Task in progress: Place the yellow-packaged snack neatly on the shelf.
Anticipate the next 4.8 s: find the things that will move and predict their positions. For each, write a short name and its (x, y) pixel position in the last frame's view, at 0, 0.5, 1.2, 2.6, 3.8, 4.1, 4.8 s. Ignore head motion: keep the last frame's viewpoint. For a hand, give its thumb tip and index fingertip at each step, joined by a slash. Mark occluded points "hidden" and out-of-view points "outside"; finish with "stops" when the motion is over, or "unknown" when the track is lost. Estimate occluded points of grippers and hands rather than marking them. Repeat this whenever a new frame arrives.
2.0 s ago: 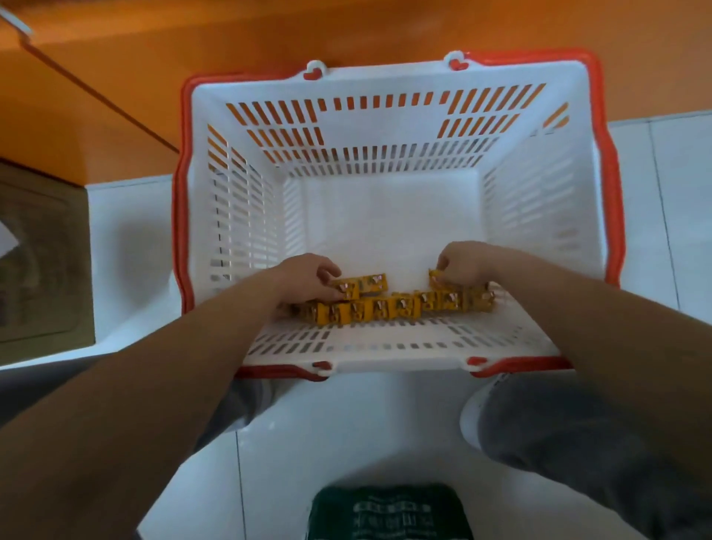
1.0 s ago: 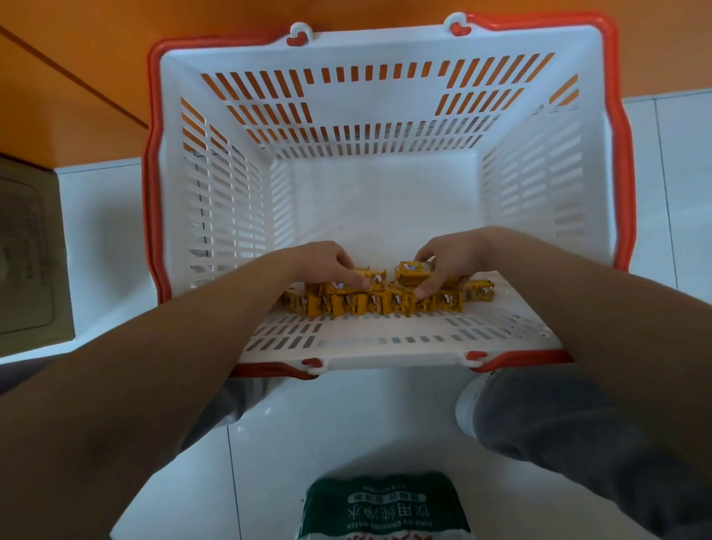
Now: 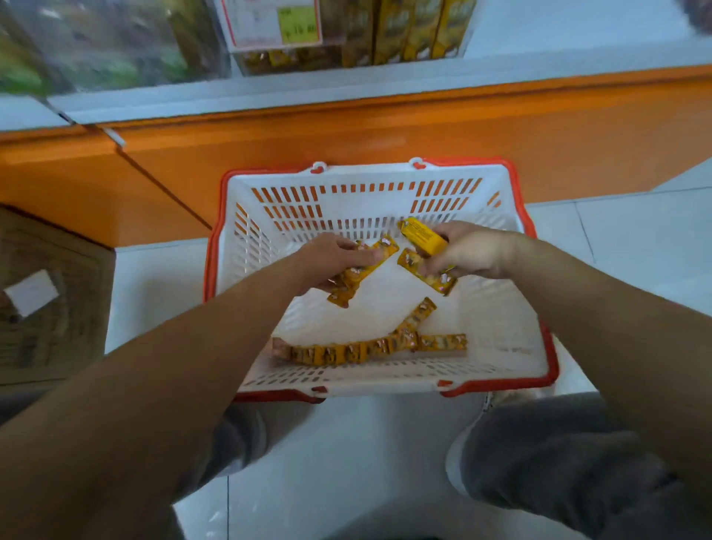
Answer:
bunch of yellow snack packets: (358, 271) (367, 4) outside outside outside outside outside
yellow snack packet: (423, 236) outside outside outside hidden hidden hidden
left hand: (383, 255)/(366, 267) outside outside outside outside outside outside
right hand: (417, 273)/(413, 253) (405, 41)/(408, 0) outside outside outside outside outside

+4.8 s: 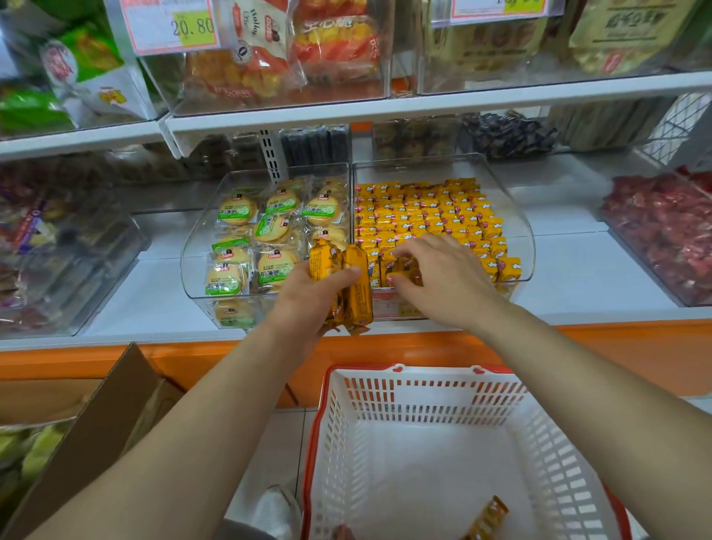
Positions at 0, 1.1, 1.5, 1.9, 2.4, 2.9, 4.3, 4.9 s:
bunch of yellow snack packets: (333, 281) (322, 266) (324, 263) (321, 271) (322, 269) (337, 281) (368, 263) (374, 269)
yellow snack packet: (357, 287) (386, 245) (370, 277) (377, 257) (378, 274) (388, 274) (400, 276) (399, 272)
left hand: (358, 265)/(353, 264) (352, 267)/(347, 267) (355, 262)/(352, 260) (338, 263)/(326, 256) (333, 259)/(329, 254) (347, 265)/(335, 256) (372, 271)/(369, 245) (375, 276)/(373, 255)
right hand: (389, 272)/(390, 248) (405, 227)/(415, 198) (362, 264)/(373, 254) (378, 254)/(375, 219) (382, 278)/(373, 265) (384, 291)/(381, 260) (389, 287)/(389, 262) (395, 275)/(389, 268)

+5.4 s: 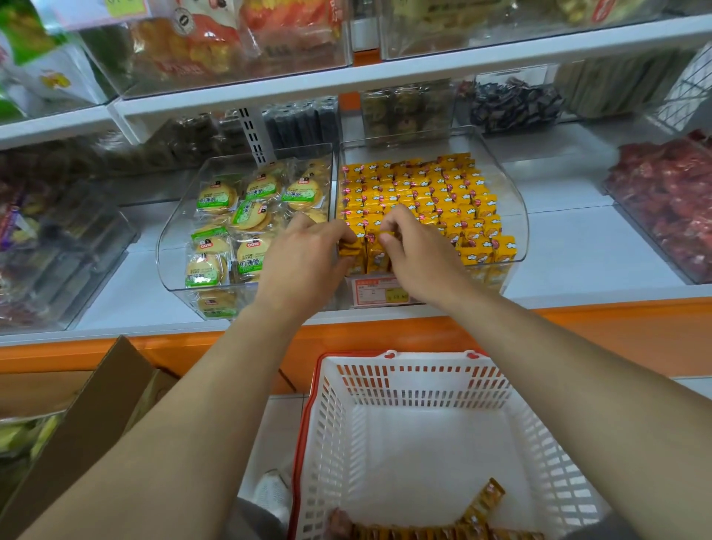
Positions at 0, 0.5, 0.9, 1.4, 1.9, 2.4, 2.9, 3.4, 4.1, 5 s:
bunch of yellow snack packets: hidden hidden hidden hidden hidden outside outside outside outside (433, 370)
yellow snack packet: (483, 502) (483, 502) (483, 502) (483, 502) (483, 502) (483, 502) (476, 506) (479, 524) (476, 524) (498, 347)
left hand: (349, 254)/(349, 233) (360, 253)/(358, 249) (363, 268)/(359, 263) (423, 295)/(407, 248) (435, 286)/(430, 253) (435, 401)/(428, 378) (431, 529)/(425, 504) outside/(449, 530) outside/(452, 536) (440, 320)/(428, 308)
right hand: (382, 231)/(383, 234) (370, 244)/(367, 241) (376, 260)/(370, 261) (452, 297)/(453, 247) (445, 299)/(448, 241) (475, 390)/(472, 369) (467, 514)/(473, 483) outside/(489, 521) outside/(477, 525) (479, 376)/(466, 345)

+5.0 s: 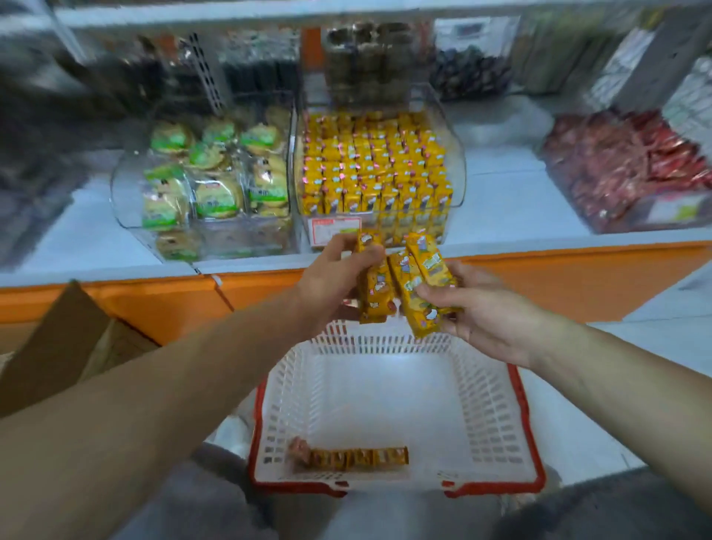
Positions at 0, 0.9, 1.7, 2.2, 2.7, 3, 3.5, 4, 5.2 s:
bunch of yellow snack packets: (374, 281) (354, 238) (343, 219) (344, 218) (340, 215) (331, 216) (329, 214) (336, 219) (351, 225)
yellow snack packet: (432, 271) (396, 215) (442, 180) (443, 182) (444, 189) (446, 192) (444, 192) (435, 183) (446, 187)
left hand: (385, 250)/(376, 242) (384, 234)/(375, 210) (366, 209)/(353, 190) (369, 206)/(356, 188) (368, 205)/(357, 185) (360, 203)/(348, 183) (357, 200)/(345, 180) (363, 206)/(350, 182) (374, 210)/(361, 189)
right hand: (414, 292)/(407, 272) (364, 267)/(382, 184) (441, 184)/(436, 162) (434, 185)/(443, 177) (434, 166)/(421, 174) (443, 165)/(424, 178) (436, 162)/(434, 165) (429, 161)/(431, 164) (442, 207)/(440, 181)

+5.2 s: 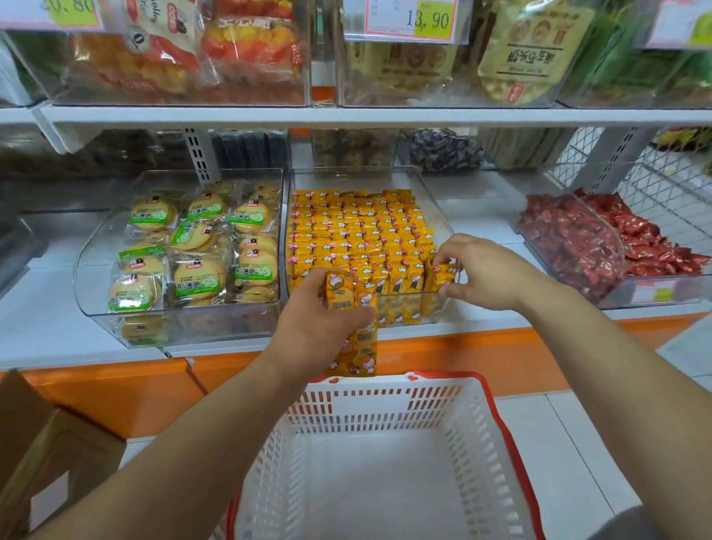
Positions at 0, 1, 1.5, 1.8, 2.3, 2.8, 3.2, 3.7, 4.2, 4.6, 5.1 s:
bunch of yellow snack packets: (350, 323) (352, 326) (362, 315) (384, 205) (381, 211) (379, 218) (379, 218) (379, 218) (371, 216) (387, 214) (377, 240)
yellow snack packet: hidden hidden hidden hidden hidden hidden hidden hidden hidden (397, 233) (405, 270)
left hand: (374, 304)/(359, 280) (376, 307)/(362, 280) (385, 302)/(372, 271) (393, 234)/(387, 191) (434, 238)/(437, 232) (438, 245)/(433, 246) (437, 254)/(437, 255) (434, 262)/(433, 263) (385, 231)/(354, 187) (407, 228)/(393, 227) (401, 249)/(398, 249)
right hand: (437, 291)/(433, 264) (435, 287)/(430, 261) (437, 272)/(437, 267) (435, 270)/(431, 265) (444, 281)/(438, 268) (448, 284)/(449, 278) (438, 283)/(437, 287) (440, 297)/(428, 286) (434, 266)/(433, 258) (434, 230)/(434, 202) (414, 239)/(419, 221)

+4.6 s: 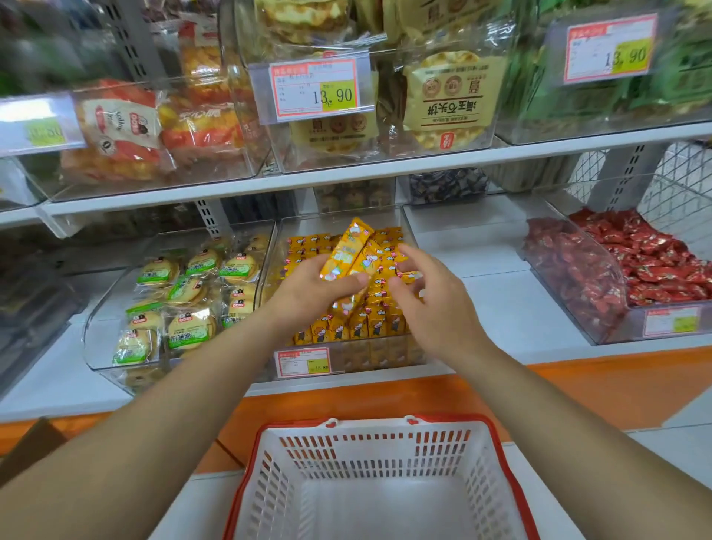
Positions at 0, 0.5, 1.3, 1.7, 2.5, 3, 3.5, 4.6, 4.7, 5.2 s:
bunch of yellow snack packets: (348, 262) (334, 289) (309, 298) (323, 302) (346, 310) (337, 305) (309, 287) (322, 298) (323, 294) (321, 279)
yellow snack packet: (360, 278) (361, 318) (403, 308) (399, 308) hidden hidden hidden hidden hidden hidden
yellow snack packet: hidden hidden (328, 298) (343, 300) (375, 325) (368, 313) (357, 302) (374, 310) (378, 315) (378, 316)
left hand: (367, 273)/(358, 273) (353, 297)/(360, 295) (321, 309)/(313, 298) (336, 313)/(337, 308) (363, 320)/(367, 312) (355, 314)/(355, 303) (326, 293)/(326, 294) (321, 306)/(319, 294) (321, 309)/(320, 294) (330, 285)/(310, 265)
right hand: (391, 274)/(394, 246) (366, 287)/(373, 267) (399, 311)/(395, 279) (384, 299)/(386, 275) (367, 274)/(394, 299) (377, 280)/(376, 270) (374, 297)/(376, 281) (373, 313)/(370, 284) (377, 318)/(376, 293) (375, 321)/(378, 295)

